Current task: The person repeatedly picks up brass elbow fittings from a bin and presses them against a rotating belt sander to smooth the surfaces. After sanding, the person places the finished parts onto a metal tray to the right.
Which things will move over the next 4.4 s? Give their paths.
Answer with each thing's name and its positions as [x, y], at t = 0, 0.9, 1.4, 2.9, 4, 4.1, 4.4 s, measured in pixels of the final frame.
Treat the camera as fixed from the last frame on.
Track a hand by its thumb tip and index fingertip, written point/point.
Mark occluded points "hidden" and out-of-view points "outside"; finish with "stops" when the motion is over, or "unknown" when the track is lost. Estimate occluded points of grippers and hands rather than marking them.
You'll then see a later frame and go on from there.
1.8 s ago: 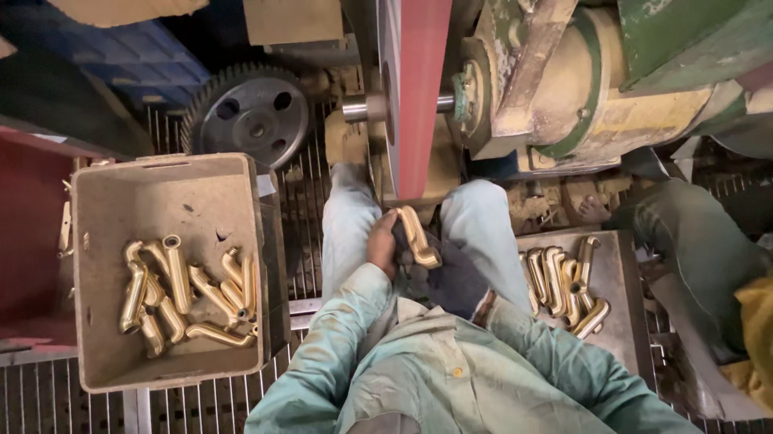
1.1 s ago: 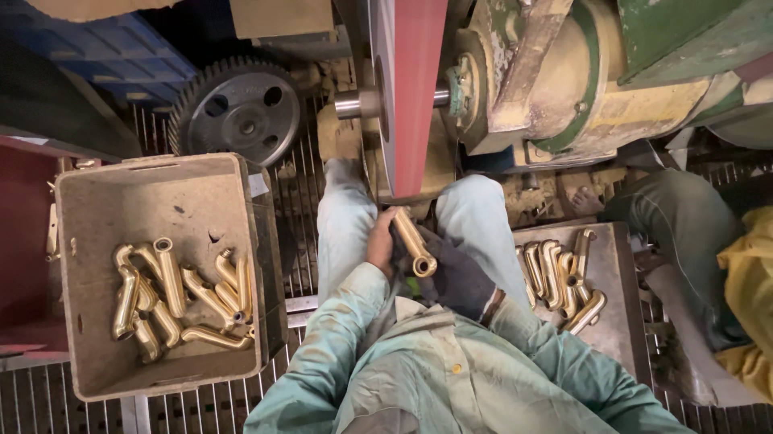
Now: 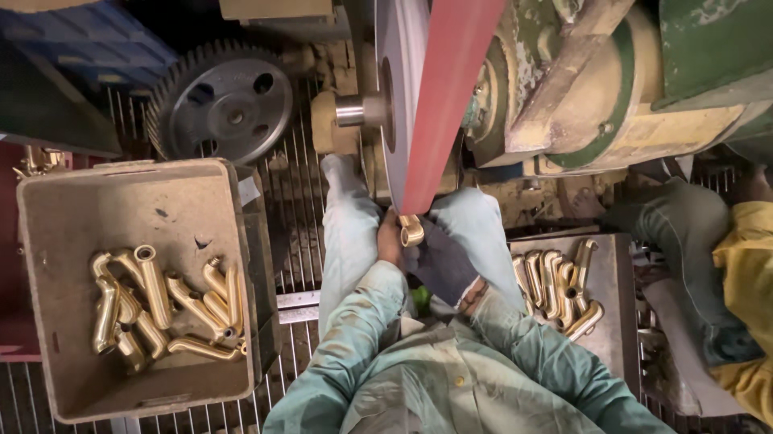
left hand: [394, 209]/[412, 224] [387, 204]/[401, 200] [395, 196]/[409, 197] [390, 202]/[405, 208] [384, 193]/[403, 198] [383, 196]/[401, 196] [390, 195]/[403, 197]
right hand: [424, 225]/[404, 220] [423, 222]/[406, 218] [403, 243]/[402, 225] [420, 266]/[409, 248] [399, 257]/[401, 249] [404, 250]/[396, 239] [394, 248]/[395, 239]

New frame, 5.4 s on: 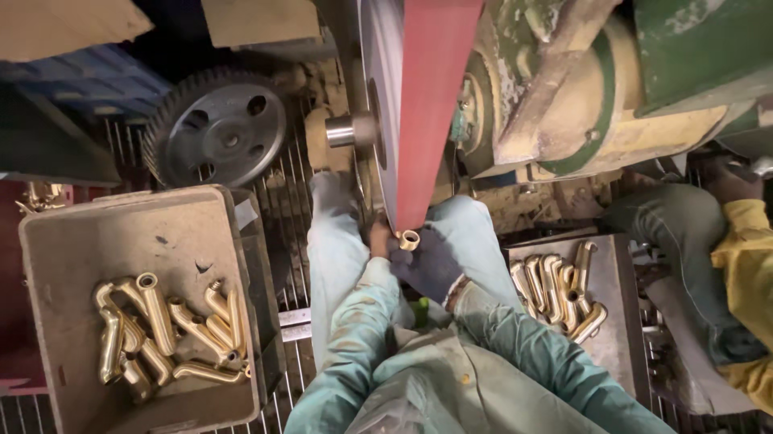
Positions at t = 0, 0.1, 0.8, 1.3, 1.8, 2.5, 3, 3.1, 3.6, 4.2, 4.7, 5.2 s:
brass elbow fitting: [408, 239] [408, 238] [409, 239] [407, 240] [405, 236] [407, 233] [414, 236] [414, 235] [411, 248] [433, 259] [405, 242] [396, 233]
left hand: [403, 210]/[395, 203] [397, 207]/[391, 203] [385, 215]/[396, 214] [384, 203]/[401, 203] [381, 205]/[398, 203] [385, 201]/[398, 203] [391, 194]/[397, 196] [394, 194]/[394, 196] [385, 215]/[387, 207] [372, 260]/[383, 242] [374, 258]/[365, 237] [367, 246]/[356, 226]
right hand: [393, 263]/[391, 253] [398, 268]/[394, 258] [426, 242]/[409, 246] [409, 237]/[405, 237] [421, 235]/[401, 233] [419, 232]/[410, 232] [403, 246]/[401, 234] [414, 231]/[409, 223] [432, 272]/[418, 265] [474, 279]/[464, 255] [441, 253]/[437, 227] [429, 237]/[429, 219]

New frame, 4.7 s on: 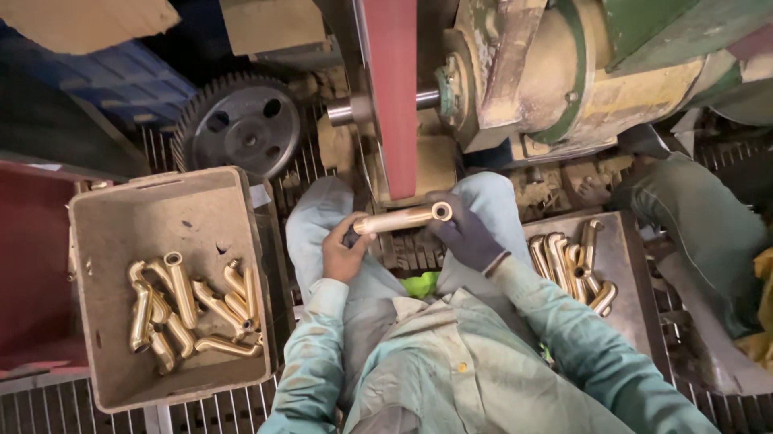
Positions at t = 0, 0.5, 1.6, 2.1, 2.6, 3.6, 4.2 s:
brass elbow fitting: [402, 219] [394, 213] [383, 213] [396, 211] [400, 210] [396, 209] [414, 244]
left hand: [373, 237]/[365, 216] [368, 228]/[358, 209] [366, 222]/[369, 226] [372, 226]/[361, 209] [375, 224]/[364, 205] [370, 220]/[374, 216] [368, 224]/[382, 217]
right hand: [435, 226]/[432, 203] [425, 213]/[425, 198] [416, 221]/[409, 205] [432, 207]/[431, 189] [437, 205]/[437, 187] [433, 198]/[429, 204] [426, 286]/[427, 276]

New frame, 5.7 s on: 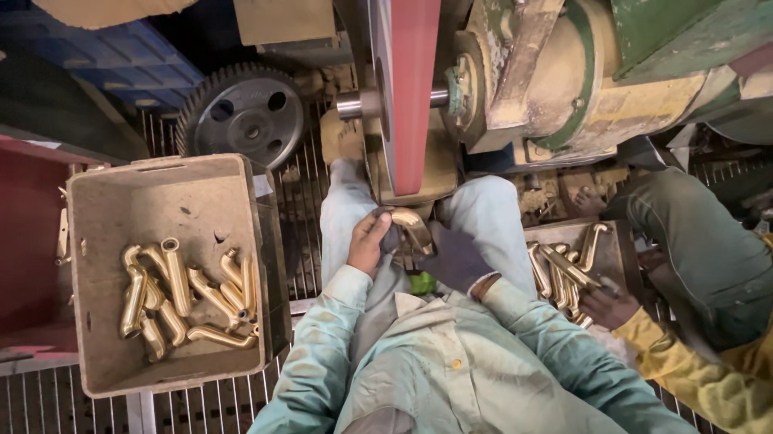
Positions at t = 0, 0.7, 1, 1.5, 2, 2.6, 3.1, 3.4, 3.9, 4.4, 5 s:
brass elbow fitting: [414, 228] [407, 209] [409, 221] [405, 228] [411, 218] [408, 210] [408, 232] [406, 225] [410, 206] [409, 219] [412, 215]
left hand: [386, 216]/[398, 213] [387, 210]/[395, 216] [386, 208]/[391, 213] [382, 202]/[390, 209] [388, 211]/[392, 217] [379, 201]/[384, 199] [373, 197]/[375, 194] [374, 202]/[370, 193] [374, 192]/[375, 191] [376, 192]/[373, 184] [371, 200]/[373, 189]
right hand: [418, 260]/[430, 237] [413, 228]/[419, 206] [408, 258]/[409, 246] [398, 218]/[395, 227] [413, 251]/[419, 238] [420, 231]/[429, 214] [405, 247]/[410, 246] [403, 234]/[407, 241] [428, 230]/[433, 213] [419, 244]/[410, 242] [411, 229]/[417, 232]

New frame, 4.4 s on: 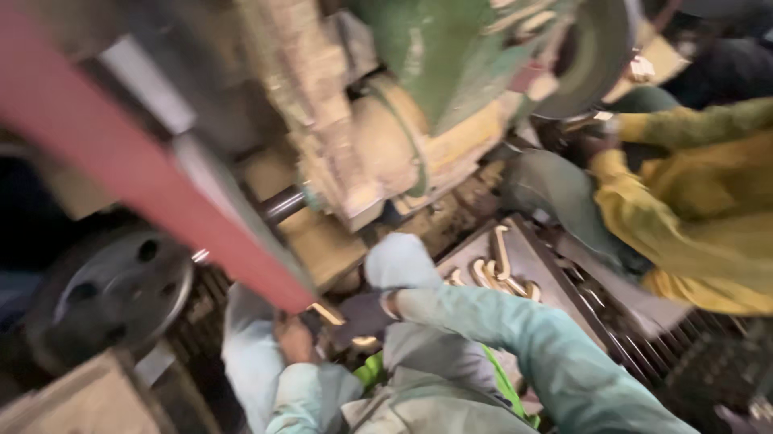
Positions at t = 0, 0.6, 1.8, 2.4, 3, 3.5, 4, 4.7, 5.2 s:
brass elbow fitting: [331, 317] [332, 312] [334, 312] [329, 304] [320, 308] [316, 307] [323, 309] [365, 340] [367, 318]
left hand: [289, 304]/[284, 296] [288, 313]/[286, 301] [298, 316]/[297, 304] [289, 312]/[291, 302] [283, 312]/[287, 298] [285, 315]/[288, 308] [293, 316]/[299, 313] [316, 324]/[321, 317] [337, 327]/[339, 322]
right hand: [348, 344]/[340, 344] [334, 332]/[342, 331] [342, 333]/[339, 314] [334, 318]/[332, 307] [327, 307]/[321, 301] [329, 316]/[324, 309] [334, 331]/[338, 308] [377, 367]/[356, 333] [377, 353]/[363, 311]

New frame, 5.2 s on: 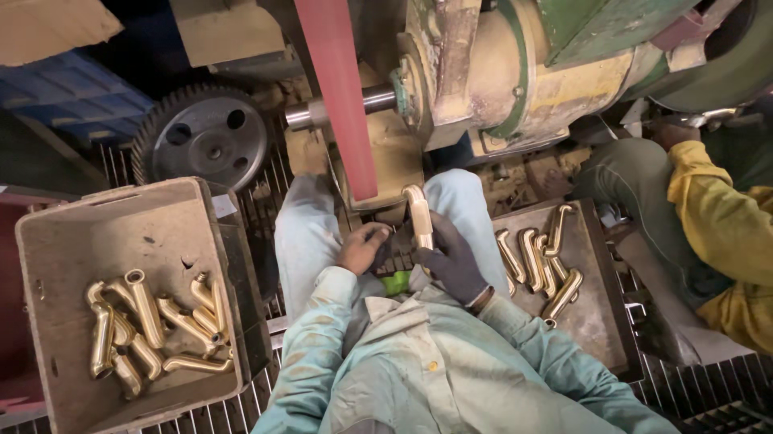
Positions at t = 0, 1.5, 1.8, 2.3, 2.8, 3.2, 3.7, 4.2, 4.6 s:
brass elbow fitting: [420, 222] [419, 216] [405, 227] [388, 240] [387, 246] [382, 231] [375, 219] [373, 220] [382, 249]
left hand: [384, 232]/[387, 229] [386, 233]/[386, 230] [368, 219]/[374, 217] [371, 219]/[375, 212] [355, 212]/[368, 213] [353, 214]/[366, 213] [355, 211]/[361, 207] [356, 209]/[354, 202] [356, 232]/[356, 211]
right hand: [419, 256]/[419, 215] [418, 249]/[429, 213] [408, 259]/[414, 222] [399, 272]/[397, 231] [399, 260]/[379, 238] [387, 236]/[373, 240] [376, 207]/[363, 214] [373, 209]/[361, 214] [394, 263]/[370, 243]

